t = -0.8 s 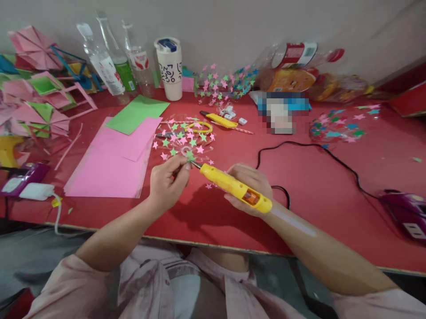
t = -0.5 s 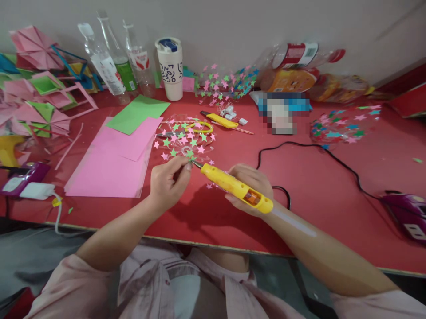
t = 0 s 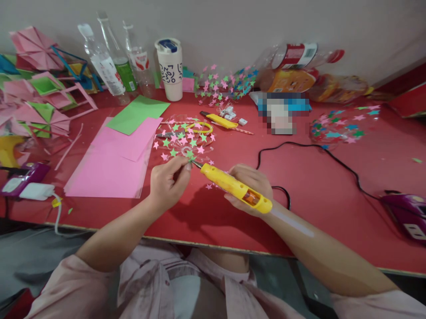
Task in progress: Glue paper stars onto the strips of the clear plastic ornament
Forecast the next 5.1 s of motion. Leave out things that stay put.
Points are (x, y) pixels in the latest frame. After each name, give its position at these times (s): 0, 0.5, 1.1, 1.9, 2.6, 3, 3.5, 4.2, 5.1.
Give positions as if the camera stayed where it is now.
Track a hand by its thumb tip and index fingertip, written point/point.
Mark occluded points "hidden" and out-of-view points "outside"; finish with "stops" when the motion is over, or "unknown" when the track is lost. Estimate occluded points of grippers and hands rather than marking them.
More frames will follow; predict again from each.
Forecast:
yellow hot glue gun: (236, 189) (236, 189) (236, 189) (241, 186) (241, 185) (241, 185) (239, 186) (233, 152) (224, 142)
small green paper star: (190, 160) (191, 160) (192, 160) (192, 161) (192, 161) (192, 161) (194, 160) (208, 175) (207, 164)
left hand: (187, 166)/(189, 174) (187, 165)/(191, 174) (186, 170)/(190, 175) (188, 166)/(191, 174) (188, 166)/(192, 173) (188, 166)/(192, 172) (188, 170)/(193, 174) (205, 177)/(205, 186) (190, 166)/(188, 163)
right hand: (222, 195)/(234, 192) (221, 193)/(236, 192) (222, 196)/(236, 192) (227, 193)/(233, 191) (227, 192)/(237, 192) (227, 191)/(237, 192) (224, 192)/(235, 191) (244, 155)/(239, 145) (212, 164)/(212, 168)

